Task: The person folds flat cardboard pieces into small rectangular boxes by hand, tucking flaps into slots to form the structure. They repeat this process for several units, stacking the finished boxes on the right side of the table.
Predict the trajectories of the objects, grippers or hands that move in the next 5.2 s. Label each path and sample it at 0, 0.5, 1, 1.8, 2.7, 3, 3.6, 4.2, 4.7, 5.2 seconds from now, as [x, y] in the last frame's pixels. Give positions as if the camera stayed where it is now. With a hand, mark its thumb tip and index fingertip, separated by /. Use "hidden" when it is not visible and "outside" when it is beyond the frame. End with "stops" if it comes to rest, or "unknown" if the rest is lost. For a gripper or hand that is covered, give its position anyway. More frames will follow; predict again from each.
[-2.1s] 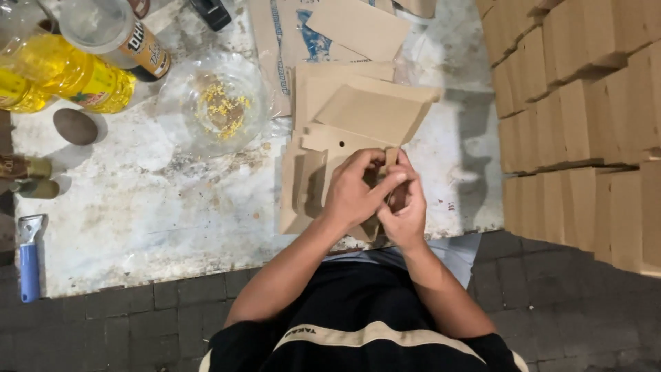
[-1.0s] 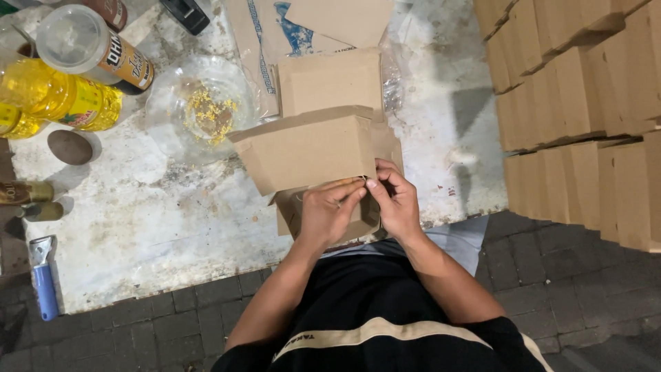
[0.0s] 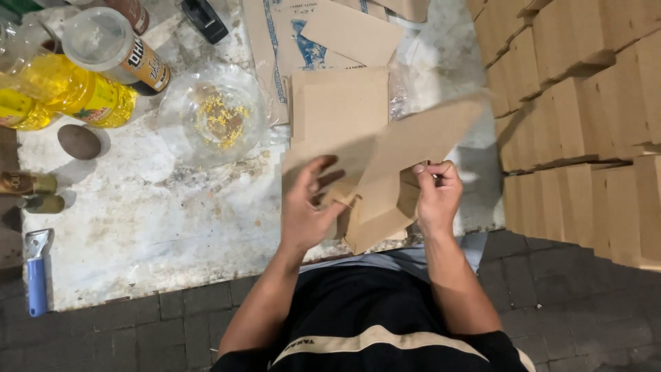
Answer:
brown cardboard box with lid: [390, 181] [370, 171] [406, 181] [402, 184] [371, 198] [376, 173] [348, 181] [345, 179] [341, 176] [340, 176]
left hand: [348, 196]/[326, 159] [371, 200]/[351, 165] [375, 202]/[372, 203] [375, 192]/[376, 197] [345, 175]/[341, 174] [366, 179]/[333, 159] [369, 204]/[368, 204] [375, 205]/[374, 200] [369, 202]/[371, 199] [374, 211]/[374, 206]
right hand: [420, 167]/[428, 173] [368, 207]/[382, 199] [394, 186]/[401, 185] [398, 192]/[419, 178] [415, 185]/[408, 179] [415, 184]/[440, 183] [391, 203]/[391, 198] [380, 208]/[385, 205] stops

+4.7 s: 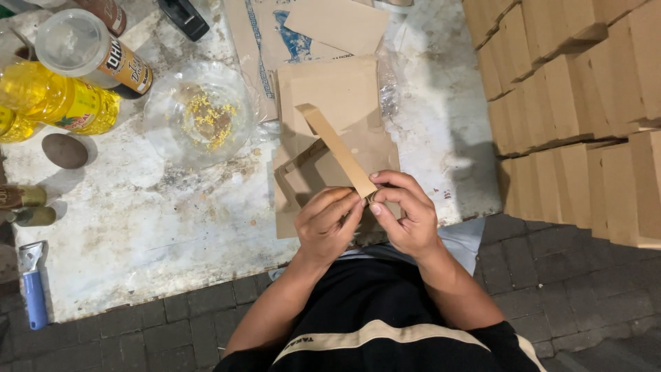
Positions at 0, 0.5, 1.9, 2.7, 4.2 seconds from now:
left hand: [360, 196]/[362, 193] [366, 205]/[366, 200] [361, 209]/[354, 206] [364, 206]/[362, 196] [365, 196]/[362, 195]

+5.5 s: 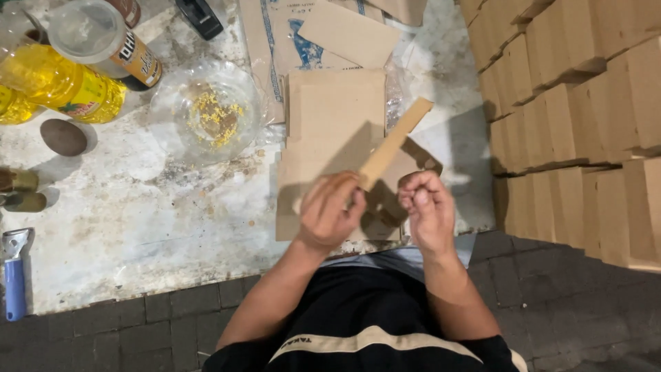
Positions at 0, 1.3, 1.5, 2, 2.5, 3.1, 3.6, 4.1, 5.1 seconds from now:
brown cardboard box with lid: [393, 165] [407, 173] [406, 174] [398, 172] [369, 161] [371, 171] [371, 163] [590, 151] hidden
left hand: [358, 185]/[357, 181] [383, 197]/[384, 196] [380, 196]/[381, 195] [377, 196]/[373, 182] [325, 177]/[327, 167] [357, 204]/[356, 198] [376, 207]/[376, 202] [510, 239]/[509, 233] [387, 229]/[391, 216]
right hand: [418, 187]/[410, 189] [388, 202]/[392, 201] [385, 206]/[390, 204] [370, 217]/[371, 200] [407, 190]/[420, 168] [364, 218]/[377, 194] [386, 219]/[394, 190] [425, 220]/[440, 195] [419, 193]/[425, 176]

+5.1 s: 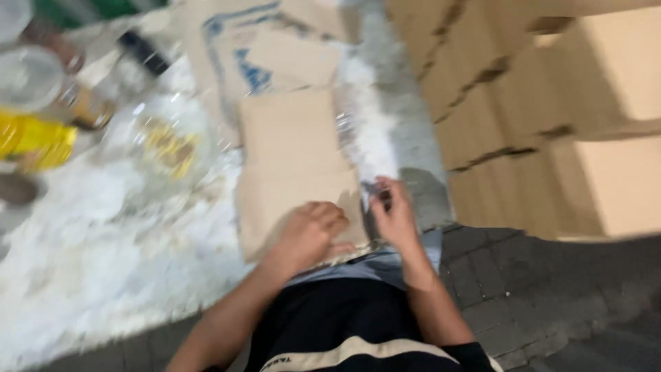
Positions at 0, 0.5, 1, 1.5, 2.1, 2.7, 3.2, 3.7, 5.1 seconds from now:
brown cardboard box blank: [294, 170] [294, 170] [294, 170] [296, 170] [298, 174] [263, 172] [270, 172] [281, 169] [262, 166]
left hand: [345, 236]/[348, 223] [341, 246]/[339, 238] [359, 247]/[358, 230] [348, 243]/[349, 239] [349, 253]/[349, 249] [312, 224]/[310, 225] [320, 222]/[315, 216] [324, 219]/[315, 211] [272, 225]/[273, 243]
right hand: [375, 198]/[378, 181] [355, 192]/[356, 181] [356, 201]/[357, 188] [356, 200]/[356, 192] [347, 208]/[342, 205] [328, 222]/[327, 205] [324, 222]/[323, 202] [329, 222]/[325, 201] [326, 229]/[327, 211]

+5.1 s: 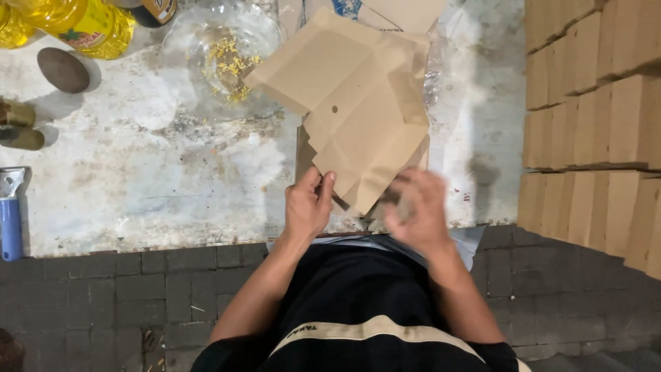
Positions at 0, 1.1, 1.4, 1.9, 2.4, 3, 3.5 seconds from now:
brown cardboard box blank: [346, 112] [364, 101] [369, 102] [384, 123] [379, 117] [378, 132] [361, 140]
left hand: [330, 177]/[326, 195] [360, 182]/[347, 168] [366, 182]/[363, 176] [326, 173]/[320, 178] [330, 178]/[324, 183] [403, 144]/[395, 131] [387, 153]/[390, 150]
right hand: [389, 196]/[400, 178] [369, 186]/[371, 175] [368, 187]/[367, 177] [441, 203]/[455, 193] [405, 170]/[436, 135] [391, 173]/[407, 148] [406, 173]/[408, 185]

